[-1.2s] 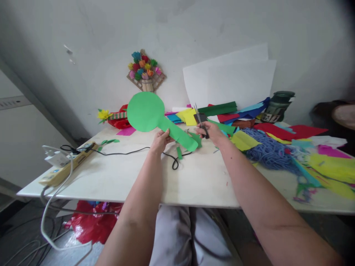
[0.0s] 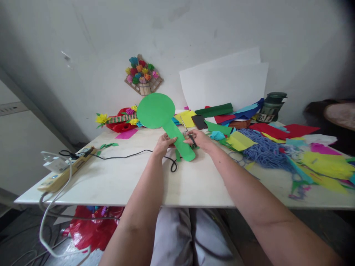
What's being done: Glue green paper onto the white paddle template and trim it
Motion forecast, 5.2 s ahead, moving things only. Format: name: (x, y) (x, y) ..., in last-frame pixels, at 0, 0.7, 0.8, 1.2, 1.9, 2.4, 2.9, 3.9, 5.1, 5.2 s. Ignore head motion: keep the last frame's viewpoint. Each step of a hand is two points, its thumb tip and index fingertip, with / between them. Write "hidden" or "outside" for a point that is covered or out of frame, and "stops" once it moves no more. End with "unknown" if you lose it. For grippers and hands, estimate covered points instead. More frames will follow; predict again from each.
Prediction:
green and white paper paddle: (161, 119) (154, 120) (154, 120) (155, 122) (154, 121) (152, 119) (149, 119) (146, 121) stops
black-handled scissors: (190, 137) (196, 131) (197, 130) (204, 134) (206, 140) stops
left hand: (178, 138)/(176, 135) (173, 136)/(170, 132) (172, 136)/(168, 132) (171, 136)/(169, 134) (169, 135)/(168, 131) (168, 134)/(166, 126) (165, 134)/(162, 125) stops

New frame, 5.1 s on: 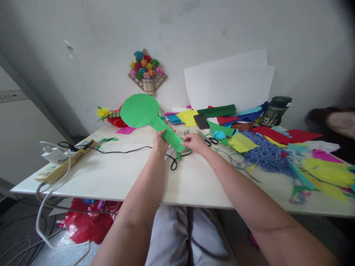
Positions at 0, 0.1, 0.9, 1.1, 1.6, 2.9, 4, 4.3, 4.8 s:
green and white paper paddle: (148, 117) (148, 117) (153, 114) (152, 113) (153, 111) (157, 109) (164, 108) (163, 108) (161, 108)
left hand: (165, 131)/(163, 123) (166, 131)/(163, 123) (171, 131)/(167, 122) (170, 130)/(166, 122) (170, 126)/(168, 124) (172, 125)/(172, 123) (170, 124)/(178, 125) stops
right hand: (182, 144)/(183, 143) (182, 144)/(183, 143) (181, 142)/(183, 143) (181, 141)/(183, 141) (181, 140)/(182, 140) (182, 136)/(182, 133) (182, 135)/(184, 137) (182, 136)/(183, 137) (183, 133)/(183, 137)

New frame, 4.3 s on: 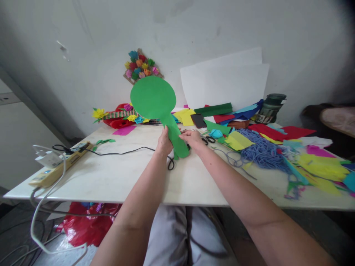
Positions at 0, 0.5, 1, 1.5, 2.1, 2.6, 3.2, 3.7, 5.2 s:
green and white paper paddle: (159, 108) (157, 109) (154, 107) (150, 109) (147, 107) (147, 105) (147, 104) (144, 114) (133, 100)
left hand: (167, 124)/(175, 125) (165, 124)/(174, 125) (172, 128)/(175, 124) (169, 127)/(169, 124) (169, 128)/(166, 123) (171, 126)/(166, 120) (171, 127)/(165, 120) (159, 124)/(162, 121) (167, 128)/(164, 128)
right hand: (179, 136)/(180, 137) (180, 133)/(179, 137) (182, 132)/(182, 134) (175, 140)/(177, 130) (178, 138)/(174, 135) (178, 136)/(179, 137) (179, 135)/(177, 137) (181, 130)/(181, 135) (188, 129)/(187, 130)

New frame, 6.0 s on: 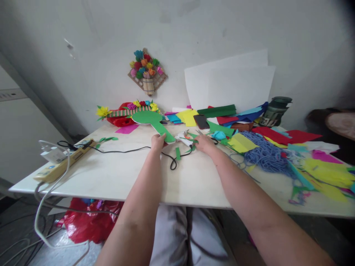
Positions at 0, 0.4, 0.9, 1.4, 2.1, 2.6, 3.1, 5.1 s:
green and white paper paddle: (151, 121) (148, 120) (147, 117) (145, 120) (144, 114) (141, 114) (153, 107) (161, 106)
white hot glue gun: (184, 140) (184, 140) (184, 140) (184, 140) (183, 137) (186, 133) (204, 124) (181, 132)
large curved green paper offcut: (194, 138) (197, 136) (215, 135) (212, 141) stops
left hand: (167, 134)/(166, 136) (165, 133)/(164, 136) (161, 132)/(162, 134) (160, 130)/(160, 133) (159, 129)/(160, 132) (156, 129)/(158, 131) (165, 127)/(165, 128) (178, 130)/(166, 126)
right hand: (195, 143)/(193, 141) (203, 141)/(201, 139) (198, 136)/(195, 133) (180, 148)/(178, 150) (185, 139)/(188, 134) (195, 139)/(190, 131) (196, 130)/(199, 124) (182, 139)/(184, 127)

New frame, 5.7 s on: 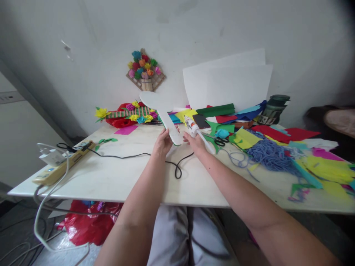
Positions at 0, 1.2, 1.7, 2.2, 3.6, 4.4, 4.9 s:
green and white paper paddle: (159, 109) (177, 119) (176, 124) stops
white hot glue gun: (192, 128) (192, 130) (195, 131) (193, 132) (188, 133) (185, 133) (179, 127)
left hand: (170, 129)/(172, 126) (182, 140)/(181, 142) (180, 145)/(177, 149) (177, 146)/(172, 137) (178, 147)/(174, 140) stops
right hand: (183, 132)/(186, 131) (185, 138)/(187, 135) (189, 138)/(191, 136) (187, 139)/(189, 135) (183, 140)/(188, 143) (180, 140)/(188, 142) (179, 132)/(187, 134)

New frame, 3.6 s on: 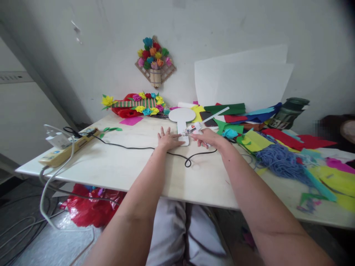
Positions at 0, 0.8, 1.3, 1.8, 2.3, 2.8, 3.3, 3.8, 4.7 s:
white hot glue gun: (195, 129) (192, 128) (187, 121) (187, 124) (190, 123) (191, 122) (189, 124) stops
right hand: (189, 135)/(194, 140) (187, 135)/(194, 138) (187, 127)/(194, 129) (190, 130)/(195, 131) (191, 131)/(196, 131) (190, 132)/(196, 131) (189, 132)/(195, 131) (188, 133)/(195, 133) (187, 133)/(194, 133)

